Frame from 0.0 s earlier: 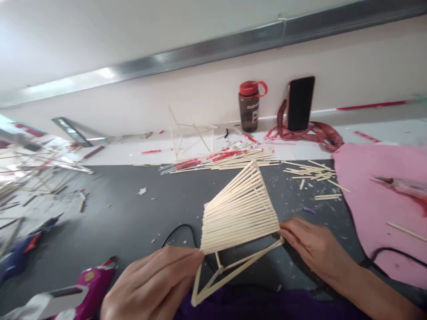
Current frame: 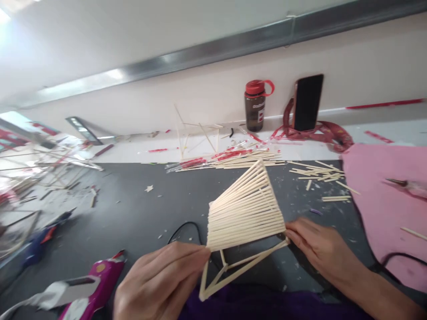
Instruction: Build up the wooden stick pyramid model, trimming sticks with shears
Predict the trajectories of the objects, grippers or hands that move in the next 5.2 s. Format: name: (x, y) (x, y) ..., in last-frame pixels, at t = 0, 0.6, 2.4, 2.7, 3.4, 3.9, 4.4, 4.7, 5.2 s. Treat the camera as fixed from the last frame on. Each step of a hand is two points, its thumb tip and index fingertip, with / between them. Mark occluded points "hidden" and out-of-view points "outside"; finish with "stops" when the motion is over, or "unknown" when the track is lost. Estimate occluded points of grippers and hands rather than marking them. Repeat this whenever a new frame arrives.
single wooden stick: (248, 240) (252, 242) (239, 239) (240, 238) (242, 238) (248, 240) (240, 248) (246, 249) (237, 258)
right hand: (289, 233)/(283, 237) (290, 242)/(284, 236) (284, 229)/(280, 232) (286, 228)/(280, 231) (286, 228)/(279, 231) (286, 233)/(286, 233) (281, 233)/(288, 238) (281, 229)/(286, 232) (261, 246)/(268, 256)

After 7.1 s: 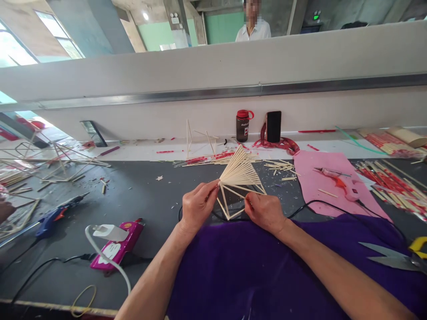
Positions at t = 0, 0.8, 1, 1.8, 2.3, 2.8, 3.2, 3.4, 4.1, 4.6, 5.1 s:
wooden stick pyramid model: (240, 180) (242, 176) (243, 176) (243, 178) (244, 179) (243, 180) (242, 180) (243, 180) (242, 180) (250, 187) (250, 187)
single wooden stick: (236, 192) (234, 186) (236, 187) (235, 186) (230, 182) (197, 180) (202, 202) (203, 199) (203, 199) (199, 200) (207, 206)
left hand: (217, 188)/(220, 184) (217, 182)/(218, 177) (219, 183)/(222, 178) (223, 180)/(227, 174) (225, 168)/(226, 169) (202, 182)/(207, 183) (216, 191)/(223, 188) (218, 189)/(223, 188) (219, 190)/(222, 191) (211, 193)/(217, 194) (220, 199)/(227, 196)
right hand: (248, 200)/(250, 201) (250, 197)/(243, 191) (250, 198)/(246, 198) (245, 198)/(246, 198) (243, 201)/(244, 195) (244, 206)/(242, 200) (249, 210)/(249, 209) (253, 209)/(254, 207) (254, 198)/(254, 192) (272, 200)/(270, 196) (274, 200)/(271, 196)

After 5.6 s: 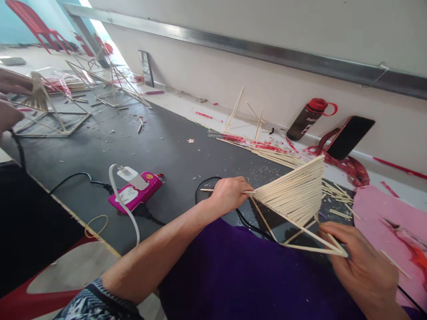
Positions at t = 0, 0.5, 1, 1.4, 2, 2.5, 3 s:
wooden stick pyramid model: (295, 201) (293, 200) (295, 198) (294, 197) (298, 191) (297, 187) (303, 191)
single wooden stick: (227, 191) (228, 190) (252, 214) (253, 211) (247, 198) (238, 191) (245, 204)
left hand: (247, 193)/(253, 195) (247, 193)/(250, 194) (279, 219)/(291, 213) (280, 215)/(288, 209) (272, 200)/(276, 198) (259, 191)/(258, 194) (267, 207)/(266, 211)
right hand: (326, 239)/(321, 230) (324, 236)/(319, 227) (323, 234)/(318, 226) (322, 232)/(317, 225) (318, 221)/(311, 215) (302, 207)/(294, 208) (328, 227)/(326, 215)

